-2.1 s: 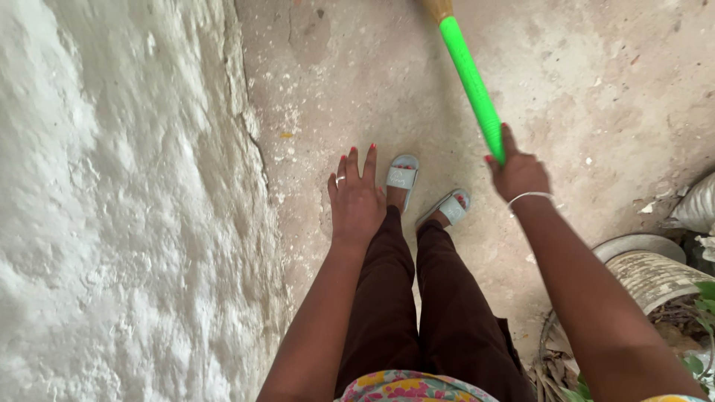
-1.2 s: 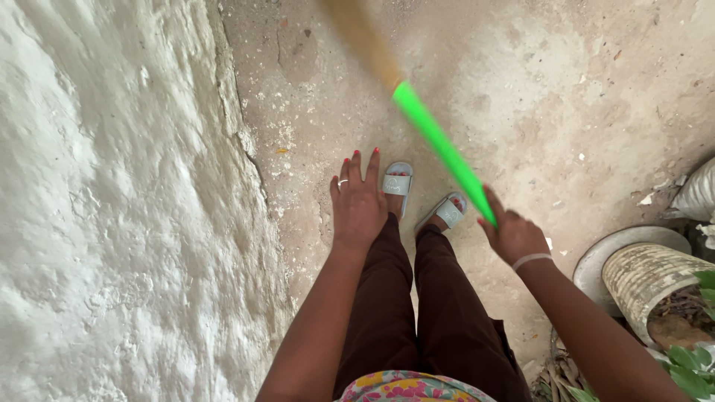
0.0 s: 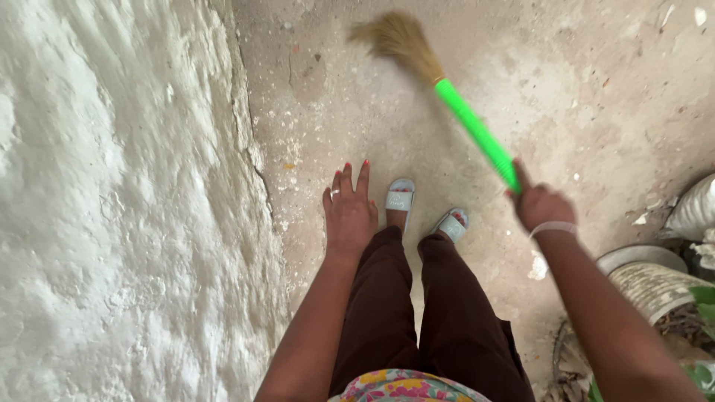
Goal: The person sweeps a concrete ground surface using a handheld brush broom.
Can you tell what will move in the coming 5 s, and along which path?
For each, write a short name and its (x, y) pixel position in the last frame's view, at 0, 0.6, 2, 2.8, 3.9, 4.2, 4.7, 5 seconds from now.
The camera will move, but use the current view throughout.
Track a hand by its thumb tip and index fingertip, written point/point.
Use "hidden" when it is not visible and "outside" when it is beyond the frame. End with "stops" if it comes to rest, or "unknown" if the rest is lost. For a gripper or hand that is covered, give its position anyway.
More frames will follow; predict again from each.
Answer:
grass broom with green handle: (459, 107) (565, 136) (504, 81) (482, 32) (356, 50) (311, 50) (317, 31) (344, 20)
left hand: (370, 204)/(363, 162) (427, 190)/(427, 144) (487, 168)/(476, 121) (441, 136)/(425, 88) (369, 107)/(346, 57) (351, 109)/(327, 62) (348, 106)/(324, 59) (329, 88)/(303, 39)
right hand: (508, 193)/(519, 160) (630, 219)/(640, 190) (573, 153)/(578, 124) (521, 146)/(538, 112) (423, 114)/(423, 80) (394, 138)/(391, 96) (388, 134)/(388, 89) (399, 100)/(405, 62)

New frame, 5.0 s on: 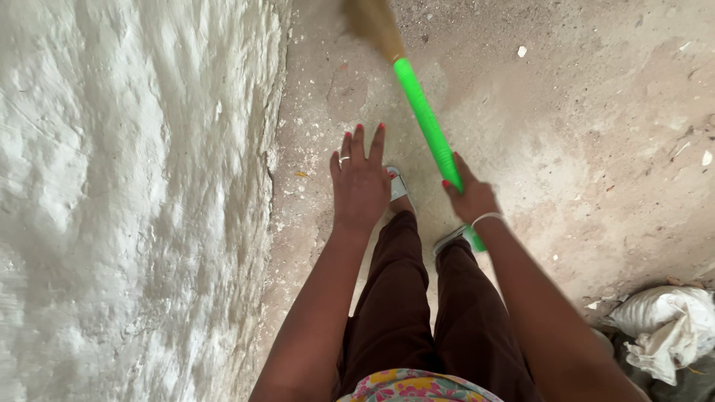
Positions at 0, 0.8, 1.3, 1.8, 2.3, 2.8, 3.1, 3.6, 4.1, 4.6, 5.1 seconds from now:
grass broom with green handle: (413, 92) (375, 106) (392, 99) (393, 129) (394, 128) (450, 105) (416, 120) (480, 109) (420, 136) (425, 130) (523, 108)
left hand: (386, 172)/(379, 125) (390, 177)/(383, 132) (390, 171)/(381, 123) (403, 173)/(401, 125) (405, 174)/(404, 128) (400, 175)/(401, 127) (395, 178)/(393, 131) (385, 198)/(380, 158) (378, 208)/(367, 167) (413, 199)/(407, 156) (442, 200)/(437, 157)
right hand: (440, 185)/(457, 150) (416, 213)/(426, 173) (430, 212)/(443, 172) (437, 209)/(452, 178) (439, 207)/(457, 192) (477, 192)/(490, 158) (451, 227)/(456, 188) (492, 207)/(508, 173) (478, 211)/(478, 176) (482, 224)/(485, 186) (522, 219)/(547, 190)

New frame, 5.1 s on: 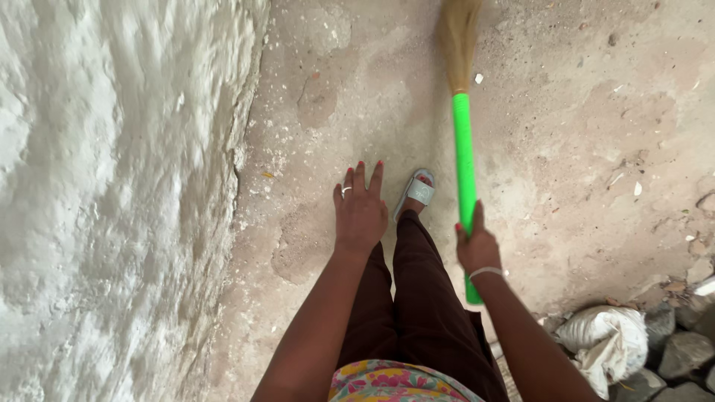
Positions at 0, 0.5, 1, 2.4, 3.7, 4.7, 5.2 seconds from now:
grass broom with green handle: (463, 126) (469, 147) (402, 139) (384, 139) (418, 124) (482, 156) (475, 148)
left hand: (381, 203)/(376, 161) (372, 184)/(369, 139) (381, 156)/(377, 108) (375, 167)/(367, 122) (371, 170)/(358, 125) (383, 164)/(375, 117) (390, 169)/(385, 123)
right hand: (458, 227)/(481, 202) (495, 230)/(509, 200) (455, 202)/(454, 171) (439, 204)/(436, 170) (453, 212)/(462, 178) (543, 225)/(546, 196) (532, 240)/(539, 208)

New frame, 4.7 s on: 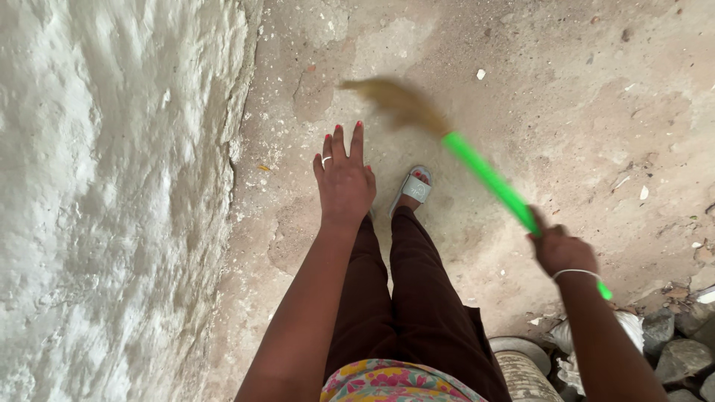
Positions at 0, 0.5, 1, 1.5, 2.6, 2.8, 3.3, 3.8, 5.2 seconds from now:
grass broom with green handle: (473, 160) (466, 152) (547, 119) (532, 163) (505, 145) (446, 159) (505, 131) (497, 120) (393, 52)
left hand: (364, 170)/(355, 123) (372, 175)/(365, 128) (375, 179)/(367, 133) (367, 180)/(361, 134) (378, 180)/(373, 134) (382, 179)/(378, 133) (391, 184)/(387, 137) (390, 180)/(387, 135) (336, 117)/(326, 64)
right hand: (530, 234)/(536, 204) (518, 249)/(527, 216) (538, 229)/(566, 202) (569, 247)/(584, 220) (542, 251)/(557, 219) (507, 238)/(510, 208) (520, 236)/(538, 209) (520, 203)/(538, 177) (440, 137)/(446, 103)

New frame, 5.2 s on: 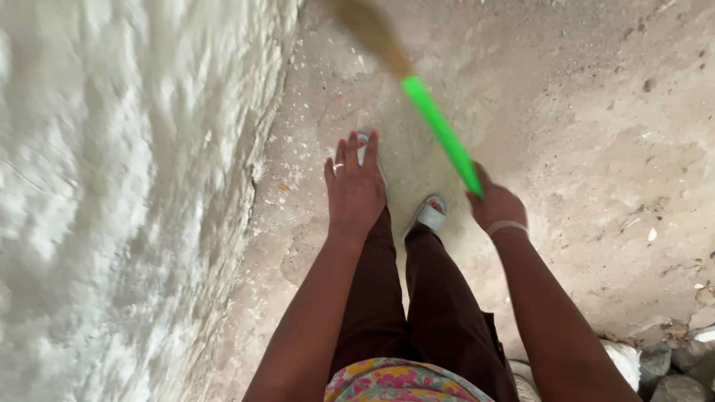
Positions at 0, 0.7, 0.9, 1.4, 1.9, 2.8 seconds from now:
grass broom with green handle: (428, 107) (425, 69) (443, 54) (453, 48) (401, 66) (430, 56)
left hand: (375, 177)/(371, 132) (366, 132)/(367, 78) (365, 126)/(366, 73) (353, 116)/(353, 62) (354, 114)/(356, 59) (361, 119)/(369, 66)
right hand: (467, 191)/(475, 159) (433, 166)/(455, 138) (415, 173)/(446, 146) (427, 147)/(457, 128) (417, 166)/(437, 134) (414, 180)/(441, 149)

